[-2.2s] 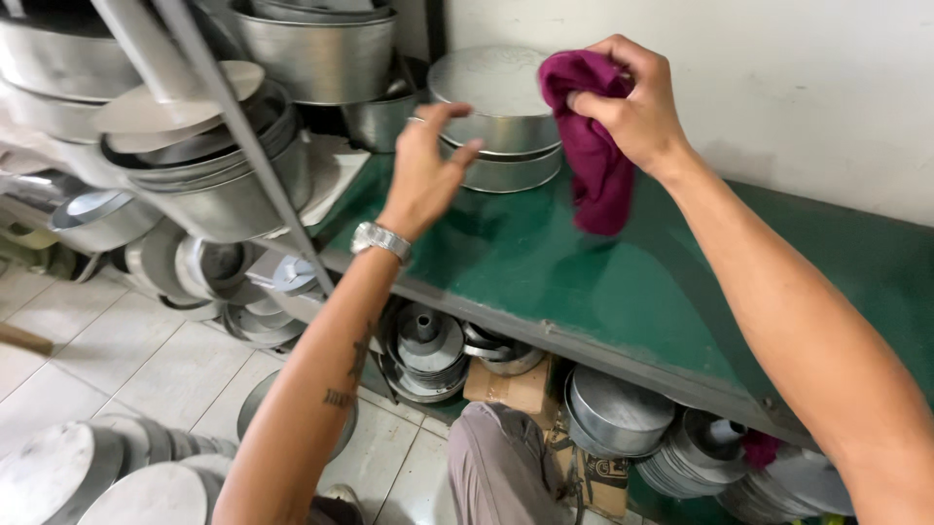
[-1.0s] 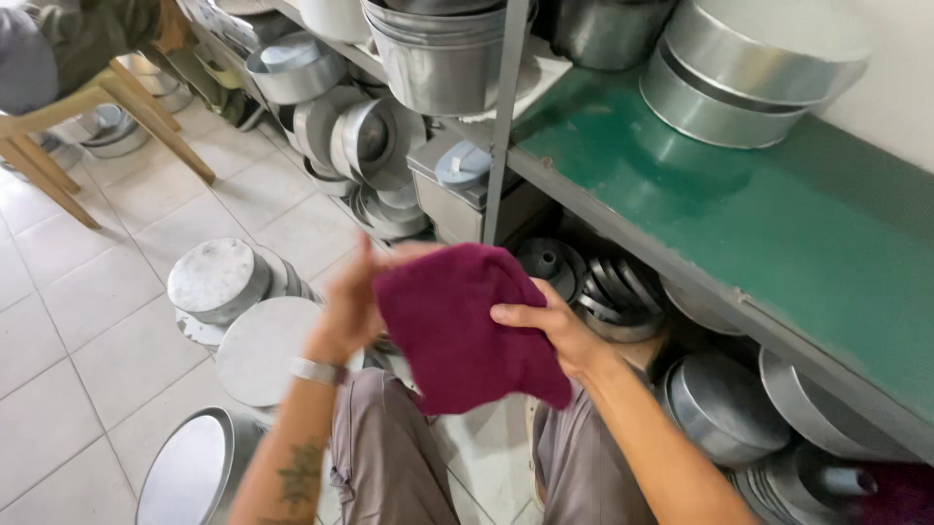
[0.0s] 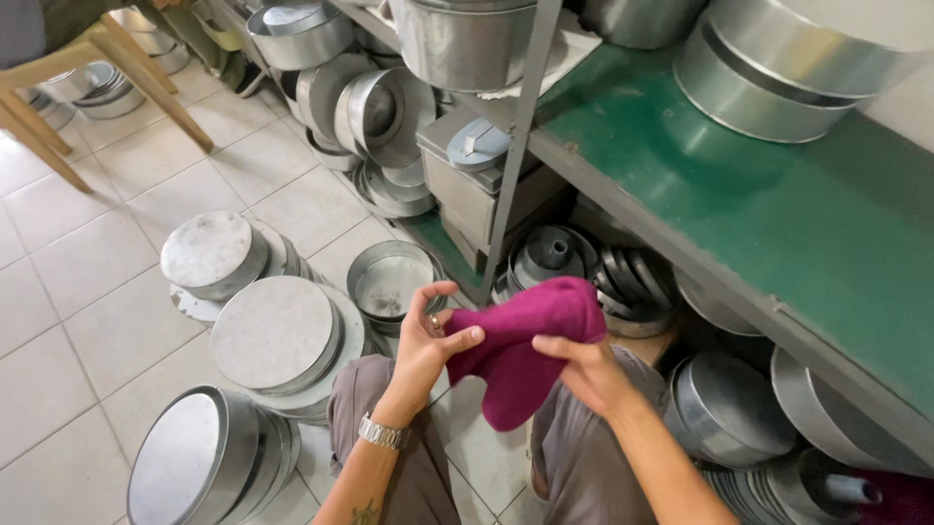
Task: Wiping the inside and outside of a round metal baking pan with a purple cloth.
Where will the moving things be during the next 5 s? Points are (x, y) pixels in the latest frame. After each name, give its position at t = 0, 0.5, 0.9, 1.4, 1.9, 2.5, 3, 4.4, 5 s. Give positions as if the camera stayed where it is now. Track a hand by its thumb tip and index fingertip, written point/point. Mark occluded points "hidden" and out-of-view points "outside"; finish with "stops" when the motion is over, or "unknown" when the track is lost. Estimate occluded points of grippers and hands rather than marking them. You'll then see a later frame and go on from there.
purple cloth: (525, 338) (430, 302) (360, 328) (359, 298) (497, 243) (456, 290) (488, 281) (507, 341) (490, 343)
round metal baking pan: (274, 334) (274, 334) (262, 353) (272, 316) (420, 289) (452, 299) (457, 304) (459, 321) (469, 293)
left hand: (484, 343)/(457, 297) (363, 336)/(358, 319) (222, 372)/(197, 377) (209, 333)/(210, 339) (399, 282)/(406, 281) (433, 288)/(451, 294) (447, 283)/(456, 292) (454, 288)/(438, 277) (478, 313)/(445, 259)
right hand: (529, 354)/(532, 312) (415, 314)/(428, 286) (342, 324)/(345, 317) (333, 300)/(344, 289) (496, 276)/(494, 275) (454, 318)/(450, 296) (499, 281)/(482, 258) (481, 334)/(467, 315) (483, 333)/(485, 313)

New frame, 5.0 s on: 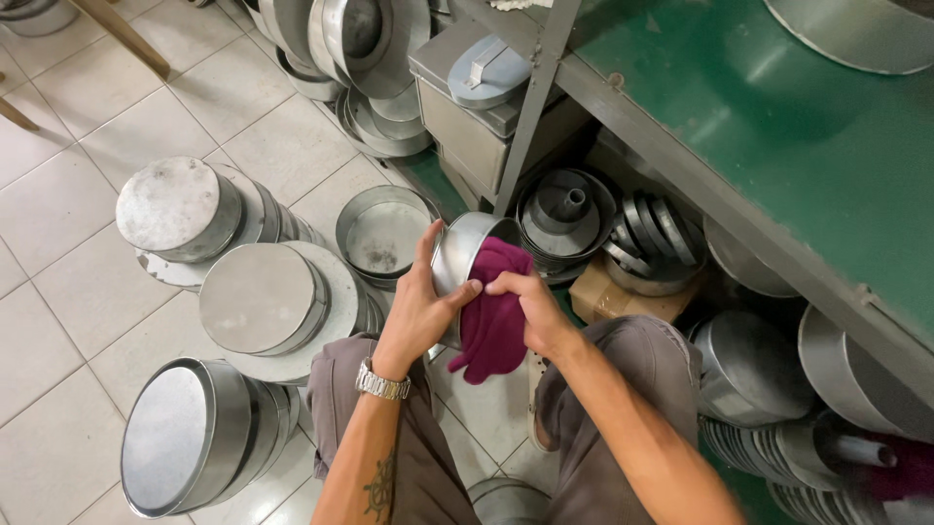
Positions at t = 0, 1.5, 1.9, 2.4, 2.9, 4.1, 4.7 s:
purple cloth: (493, 309) (514, 268) (505, 285) (510, 277) (528, 283) (508, 262) (501, 298)
round metal baking pan: (473, 273) (484, 267) (492, 263) (485, 252) (505, 267) (485, 256) (475, 264)
left hand: (483, 292)/(443, 225) (452, 267)/(435, 238) (499, 289)/(457, 236) (496, 288)/(451, 235) (509, 315)/(479, 253) (473, 265)/(437, 233) (438, 249)/(416, 222)
right hand: (485, 300)/(488, 276) (530, 244)/(529, 235) (502, 272)/(503, 265) (500, 275)/(503, 266) (539, 256)/(544, 250) (524, 254)/(523, 243) (497, 334)/(509, 343)

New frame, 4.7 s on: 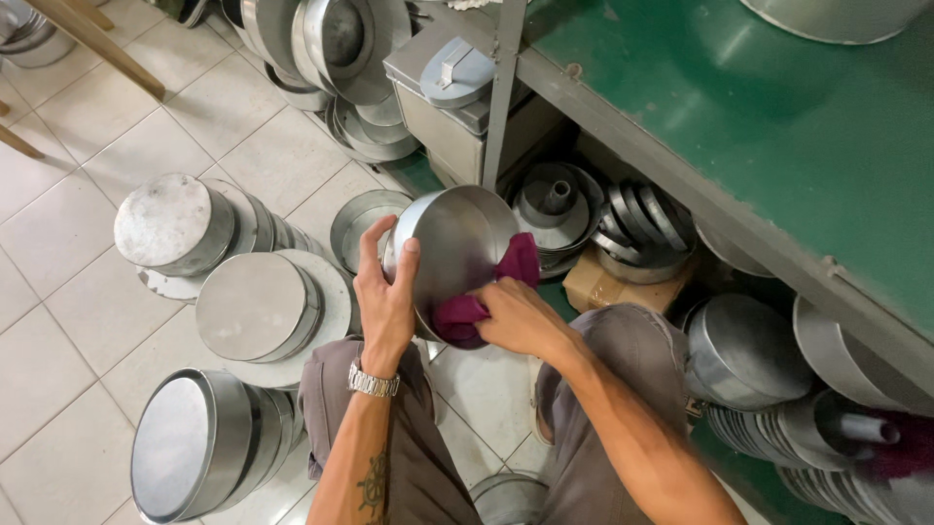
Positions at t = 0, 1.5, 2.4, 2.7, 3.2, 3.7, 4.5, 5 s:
purple cloth: (485, 295) (463, 366) (462, 311) (489, 274) (503, 287) (494, 289) (502, 276) (519, 274)
round metal baking pan: (454, 262) (456, 265) (445, 260) (461, 266) (477, 262) (472, 262) (473, 258) (488, 265)
left hand: (415, 249)/(395, 225) (455, 273)/(418, 230) (414, 252)/(389, 229) (463, 268)/(431, 228) (485, 293)/(448, 229) (481, 289)/(444, 237) (486, 291)/(449, 244) (493, 315)/(466, 249)
right hand: (483, 331)/(494, 338) (459, 331)/(456, 349) (445, 333)/(447, 311) (499, 253)/(493, 243) (480, 267)/(491, 268) (493, 243)/(487, 256) (480, 242)/(486, 246) (543, 227)/(538, 228)

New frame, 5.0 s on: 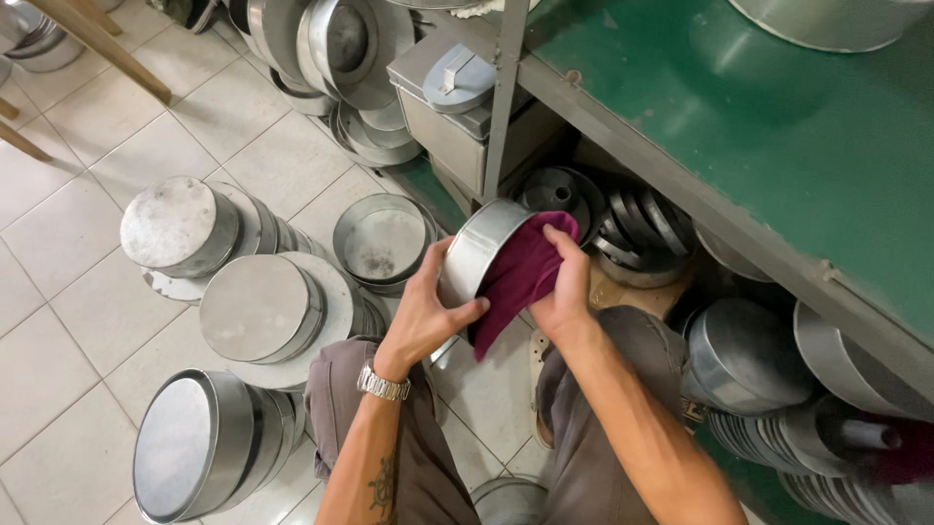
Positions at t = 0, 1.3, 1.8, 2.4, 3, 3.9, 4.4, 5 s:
purple cloth: (518, 274) (510, 281) (496, 287) (514, 274) (496, 286) (489, 289) (511, 269) (485, 292)
left hand: (493, 315)/(465, 249) (493, 305)/(459, 254) (482, 287)/(449, 246) (490, 307)/(457, 248) (488, 291)/(450, 244) (480, 295)/(442, 240) (484, 305)/(451, 250) (482, 295)/(445, 240)
right hand: (541, 227)/(537, 229) (515, 236)/(512, 241) (481, 252)/(480, 256) (530, 230)/(523, 238) (468, 259)/(478, 261) (472, 250)/(474, 256) (533, 228)/(531, 235) (464, 274)/(471, 272)

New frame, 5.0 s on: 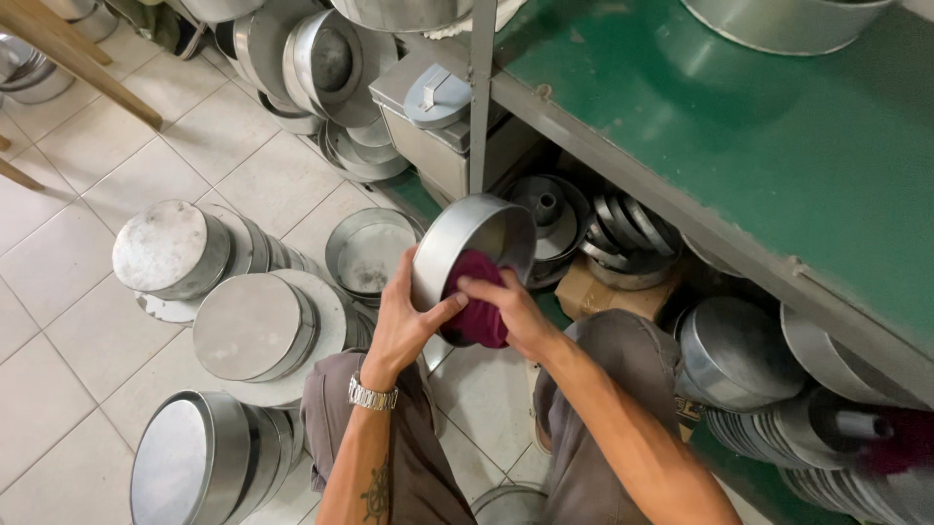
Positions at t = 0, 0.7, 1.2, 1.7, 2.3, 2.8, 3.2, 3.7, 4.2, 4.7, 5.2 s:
purple cloth: (476, 299) (499, 285) (482, 290) (477, 302) (494, 288) (474, 302) (480, 296) (481, 297) (476, 280) (469, 293) (446, 294)
round metal baking pan: (473, 265) (476, 273) (476, 261) (465, 277) (474, 275) (465, 267) (464, 256) (478, 262) (452, 290) (448, 271) (452, 277)
left hand: (472, 302)/(435, 249) (478, 318)/(446, 261) (474, 307)/(438, 259) (476, 311)/(436, 249) (480, 318)/(444, 258) (476, 311)/(436, 249) (475, 311)/(427, 249) (432, 270)/(408, 218) (421, 295)/(410, 233) (409, 281)/(396, 230) (401, 274)/(388, 230)
right hand: (454, 282)/(462, 280) (510, 243)/(508, 249) (459, 263)/(467, 265) (438, 290)/(445, 287) (492, 251)/(493, 255) (459, 298)/(462, 296) (464, 298)/(468, 294) (435, 331)/(427, 322) (484, 308)/(470, 281) (478, 279)/(476, 254) (479, 300)/(427, 288)

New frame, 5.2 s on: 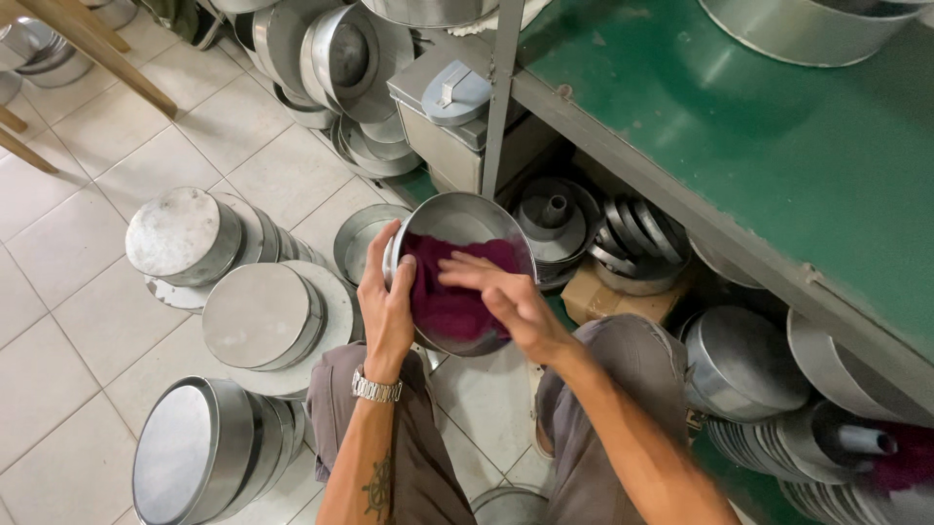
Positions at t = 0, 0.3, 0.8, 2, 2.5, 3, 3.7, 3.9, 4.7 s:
purple cloth: (455, 289) (457, 288) (474, 313) (491, 318) (509, 264) (451, 284) (514, 270) (486, 252) (512, 283)
round metal baking pan: (461, 273) (458, 275) (449, 283) (464, 321) (457, 316) (434, 301) (463, 272) (453, 300) (463, 287)
left hand: (411, 268)/(400, 224) (411, 266)/(400, 223) (427, 290)/(412, 232) (447, 281)/(433, 312) (452, 298)/(428, 314) (410, 276)/(417, 297) (431, 281)/(429, 295) (430, 306)/(448, 299) (432, 300)/(438, 300)
right hand: (489, 295)/(436, 283) (438, 347)/(423, 329) (482, 328)/(471, 322) (471, 327)/(503, 335) (524, 271)/(526, 288) (437, 325)/(429, 307) (527, 238)/(512, 241) (490, 272)/(477, 269) (517, 244)/(500, 242)

